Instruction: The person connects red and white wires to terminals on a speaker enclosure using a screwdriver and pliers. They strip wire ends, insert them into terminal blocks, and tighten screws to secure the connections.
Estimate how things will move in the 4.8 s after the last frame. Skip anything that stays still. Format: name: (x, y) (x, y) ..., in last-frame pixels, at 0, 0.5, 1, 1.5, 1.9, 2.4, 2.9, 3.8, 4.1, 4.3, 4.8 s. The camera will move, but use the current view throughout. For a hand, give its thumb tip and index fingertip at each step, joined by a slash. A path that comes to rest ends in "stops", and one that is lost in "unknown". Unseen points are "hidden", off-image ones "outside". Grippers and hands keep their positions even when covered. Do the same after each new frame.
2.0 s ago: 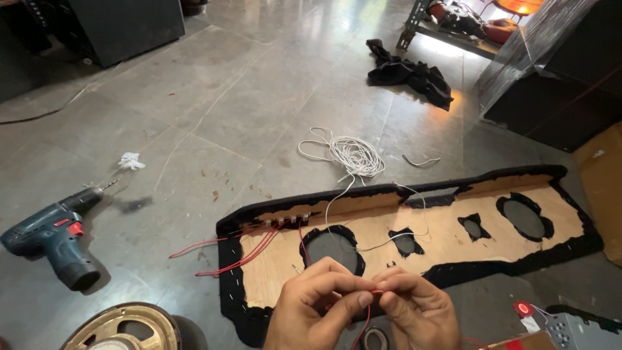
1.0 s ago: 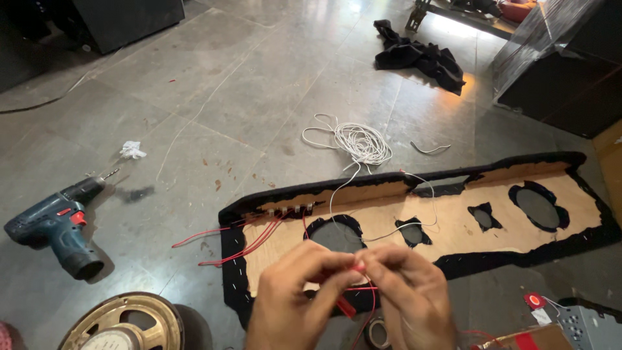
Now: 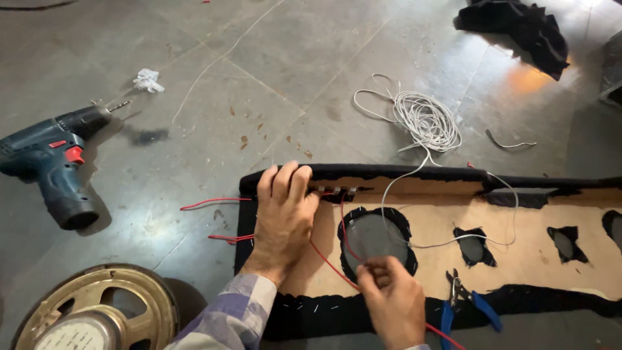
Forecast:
long red wire: (336, 270) (343, 272) (344, 273) (346, 274) (345, 270) (344, 271) (341, 269) (326, 268) stops
left hand: (312, 204)/(312, 196) (323, 192)/(315, 190) (325, 192)/(317, 192) (330, 191)/(322, 192) (328, 193)/(327, 184) (325, 196)/(326, 189) (329, 196)/(330, 187) (317, 194)/(318, 188) (314, 191)/(314, 191) (317, 192)/(316, 193) (315, 202)/(303, 196)
right hand: (358, 268)/(367, 267) (368, 264)/(372, 260) (368, 264)/(373, 261) (368, 264)/(372, 260) (367, 265)/(372, 260) (366, 265)/(370, 260) (363, 264)/(366, 260) (346, 258)/(350, 257) stops

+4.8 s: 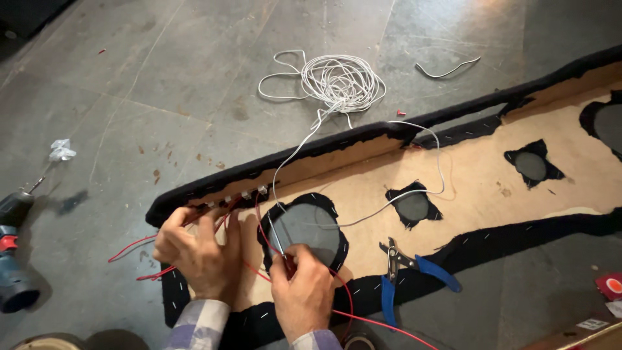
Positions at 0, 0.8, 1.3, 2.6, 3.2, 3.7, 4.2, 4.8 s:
long red wire: (262, 276) (270, 279) (271, 278) hidden hidden (259, 208) (305, 334) (341, 259)
left hand: (233, 211)/(221, 209) (241, 209)/(236, 200) (244, 206)/(241, 202) unknown

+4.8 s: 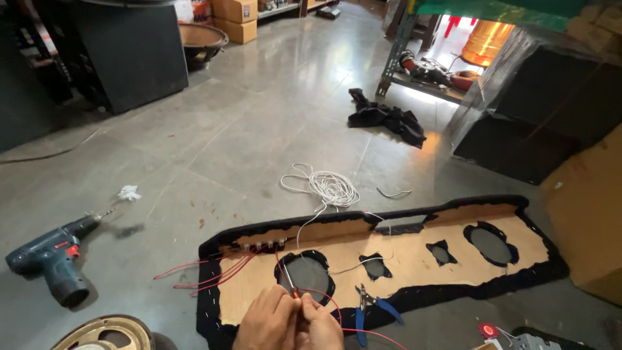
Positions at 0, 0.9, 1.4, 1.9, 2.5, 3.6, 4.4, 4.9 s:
long red wire: (328, 299) (304, 293) hidden hidden (319, 288) (318, 287) (315, 288) (306, 342)
blue-handled wire stripper pliers: (370, 305) (370, 305) (368, 278) (366, 258) (307, 304) (298, 314) (349, 289) (384, 307)
left hand: (297, 308)/(293, 306) (285, 286)/(282, 289) unknown
right hand: (307, 293)/(295, 292) (345, 274)/(332, 289) unknown

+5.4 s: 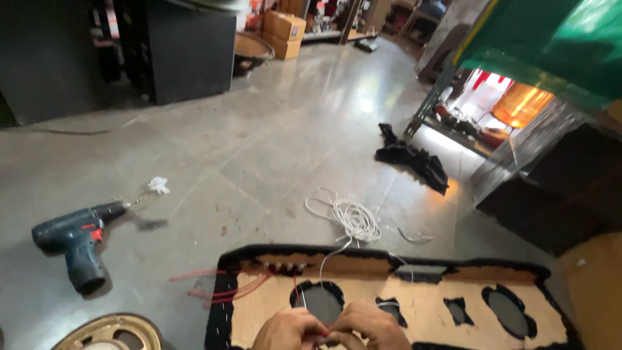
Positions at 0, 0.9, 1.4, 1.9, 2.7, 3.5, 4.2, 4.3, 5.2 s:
long red wire: (319, 340) hidden hidden hidden (318, 341) outside outside outside outside
left hand: (323, 340)/(322, 332) (289, 266)/(287, 262) unknown

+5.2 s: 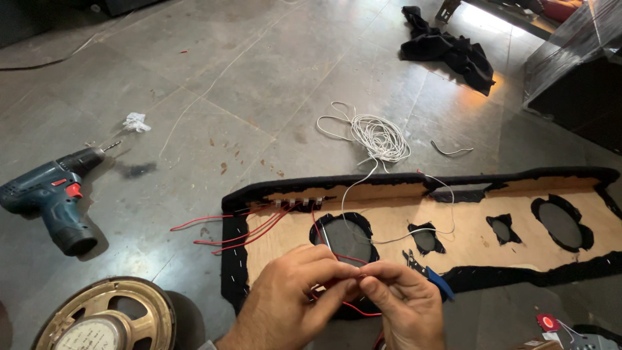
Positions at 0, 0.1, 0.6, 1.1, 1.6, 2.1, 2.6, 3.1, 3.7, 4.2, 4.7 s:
long red wire: (358, 309) (357, 310) (362, 306) (363, 306) (354, 300) (343, 306) (310, 277) (318, 268) (319, 269) (318, 267) (317, 263)
left hand: (350, 287)/(353, 275) (350, 289)/(354, 276) (354, 294)/(355, 282) (353, 288)/(349, 280) (349, 290)/(348, 282) (342, 283)/(342, 277) (290, 218)/(288, 213) (293, 213)/(292, 210) stops
right hand: (369, 282)/(366, 271) (371, 282)/(368, 271) (370, 282)/(368, 274) (370, 287)/(365, 272) (365, 288)/(367, 279) (359, 283)/(361, 274) (344, 258)/(350, 253) (339, 266)/(341, 263) (339, 266)/(342, 263) (339, 266)/(342, 263) (345, 256)/(352, 252)

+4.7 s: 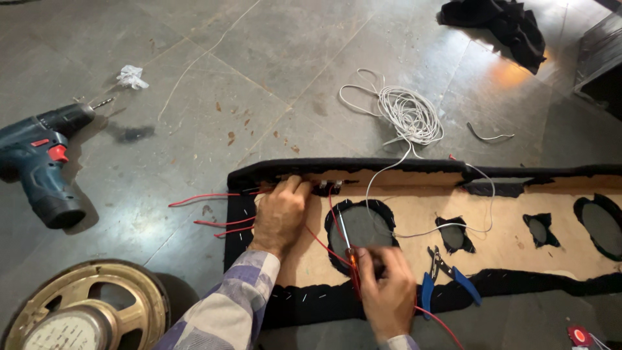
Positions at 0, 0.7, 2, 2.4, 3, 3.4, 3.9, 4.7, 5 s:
long red wire: (329, 252) (330, 253) (333, 255) (332, 252) (322, 249) (329, 246) (345, 249) (368, 270) (370, 271)
red-handled screwdriver: (350, 251) (350, 251) (350, 251) (350, 251) (348, 252) (358, 261) (408, 302) (329, 231) (329, 229)
right hand: (362, 248)/(370, 243) (334, 187)/(347, 151) (334, 185)/(347, 153) (340, 190)/(348, 151) (336, 264)/(354, 256) (352, 272)/(368, 264) (425, 326)/(419, 281) (320, 232)/(329, 226) (324, 231)/(328, 228)

